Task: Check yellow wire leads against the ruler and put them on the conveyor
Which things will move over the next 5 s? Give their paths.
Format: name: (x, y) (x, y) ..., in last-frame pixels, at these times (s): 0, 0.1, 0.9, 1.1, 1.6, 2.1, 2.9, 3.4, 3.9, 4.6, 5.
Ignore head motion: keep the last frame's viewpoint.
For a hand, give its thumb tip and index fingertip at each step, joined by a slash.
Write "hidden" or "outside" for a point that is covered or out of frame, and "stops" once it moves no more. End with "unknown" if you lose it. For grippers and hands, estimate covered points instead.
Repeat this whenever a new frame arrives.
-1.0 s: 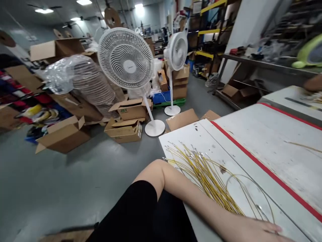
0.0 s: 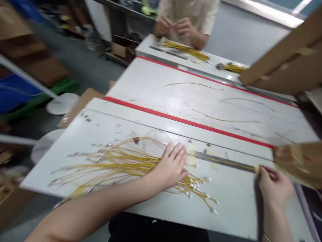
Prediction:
yellow wire lead: (216, 160) (207, 158) (207, 158) (208, 159) (207, 160) (206, 157) (212, 85) (184, 108) (191, 109) stops
yellow wire lead: hidden hidden hidden hidden hidden hidden hidden hidden hidden (176, 161) (240, 165)
left hand: (190, 171)/(187, 152) (190, 170)/(188, 151) (189, 168)/(189, 151) (190, 169)/(188, 151) (190, 168)/(188, 151) (194, 175)/(196, 153) (195, 206)/(207, 181) (187, 180)/(191, 174) (185, 175)/(185, 174) (195, 168)/(195, 168) (180, 167)/(175, 171)
right hand: (262, 164)/(261, 166) (263, 167)/(261, 168) (199, 154)/(196, 153) (194, 152)/(194, 155) (196, 152)/(198, 155) (196, 151)/(198, 155) (220, 80)/(218, 82) (172, 105)/(174, 106) (185, 130)/(187, 132) (206, 168)/(201, 169) (310, 164)/(290, 167)

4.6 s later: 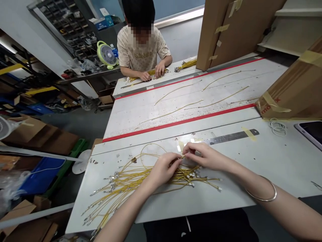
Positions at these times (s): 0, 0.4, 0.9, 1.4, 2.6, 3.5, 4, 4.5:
yellow wire lead: (164, 161) (206, 138) (210, 146) (215, 139) (215, 137) (205, 139) (199, 141) (197, 142)
left hand: (182, 159)/(184, 160) (163, 164)/(164, 170) (157, 167)/(159, 171) (166, 155)/(168, 146) (164, 148)/(172, 146) (177, 162)/(178, 148) stops
right hand: (185, 155)/(185, 157) (252, 108)/(249, 117) (248, 121)/(252, 132) (249, 123)/(259, 135) unknown

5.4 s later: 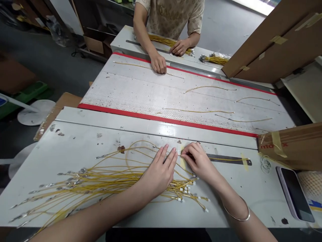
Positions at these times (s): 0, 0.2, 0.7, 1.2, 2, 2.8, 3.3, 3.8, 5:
yellow wire lead: (196, 157) (197, 156) (197, 157) (230, 114) (179, 108) (206, 111) stops
yellow wire lead: hidden hidden hidden hidden hidden (162, 168) (211, 159) (221, 162) (220, 159)
left hand: (174, 170)/(177, 153) (174, 170)/(177, 153) (175, 170)/(178, 154) (172, 172)/(184, 163) (167, 166)/(172, 171) (176, 170)/(181, 167) (168, 163)/(171, 164) (171, 168)/(169, 166) (167, 160)/(173, 144)
right hand: (183, 153)/(184, 156) (185, 153)/(185, 157) (186, 153)/(187, 157) (232, 116)/(233, 120) (169, 103)/(170, 104) (191, 168)/(185, 166) (267, 151)/(257, 149) (260, 154)/(255, 164) (254, 158)/(255, 168)

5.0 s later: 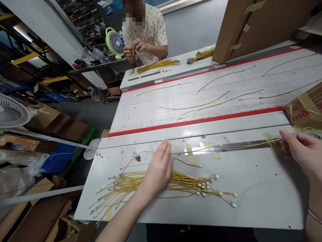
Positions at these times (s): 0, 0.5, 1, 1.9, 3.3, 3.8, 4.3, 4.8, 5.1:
yellow wire lead: (226, 146) (220, 146) (214, 145) (207, 147) (206, 148) (197, 147) stops
left hand: (171, 158)/(172, 143) (187, 168)/(185, 150) (192, 170)/(184, 148) (189, 168)/(184, 149) (192, 169)/(184, 149) (193, 169)/(184, 149) (192, 168)/(184, 149) (192, 169)/(184, 149) (193, 171)/(189, 151)
right hand: (279, 135)/(287, 147) (280, 134)/(281, 142) (276, 134)/(282, 142) (269, 131)/(278, 134) (274, 136)/(278, 135) (196, 149)/(197, 150) (190, 149)/(193, 151) stops

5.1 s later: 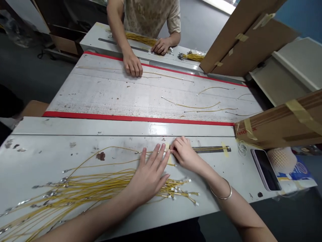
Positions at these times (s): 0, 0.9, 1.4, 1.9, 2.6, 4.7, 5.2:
yellow wire lead: (182, 150) (154, 104) (155, 107) (158, 109) (175, 108) stops
yellow wire lead: hidden hidden hidden hidden (144, 172) (189, 151) (184, 151)
left hand: (170, 174)/(170, 153) (161, 175)/(170, 165) (158, 169)/(158, 169) (157, 170)/(161, 173) (160, 165)/(162, 167) (165, 173)/(162, 151) (162, 169)/(162, 151)
right hand: (171, 149)/(173, 153) (143, 105)/(144, 108) (144, 109)/(146, 111) (147, 110)/(146, 109) (187, 152)/(180, 154) (226, 144)/(228, 148) (229, 145)/(228, 147)

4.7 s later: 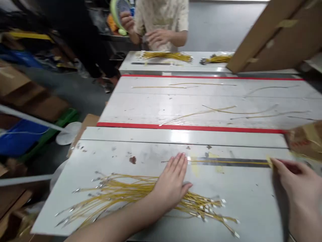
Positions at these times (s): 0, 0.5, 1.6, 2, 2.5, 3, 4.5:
yellow wire lead: (219, 162) (213, 161) (208, 160) (211, 161) (210, 161) (210, 161) (185, 112)
left hand: (192, 183)/(188, 159) (189, 178)/(188, 159) (192, 178)/(188, 158) (192, 179)/(188, 159) (192, 179)/(188, 158) (193, 180)/(188, 159) (198, 196)/(201, 177)
right hand: (274, 158)/(277, 164) (279, 160)/(278, 161) (279, 155)/(280, 161) (210, 156)/(209, 158) (196, 159)/(197, 162) (198, 158)/(199, 162) (180, 112)/(180, 112)

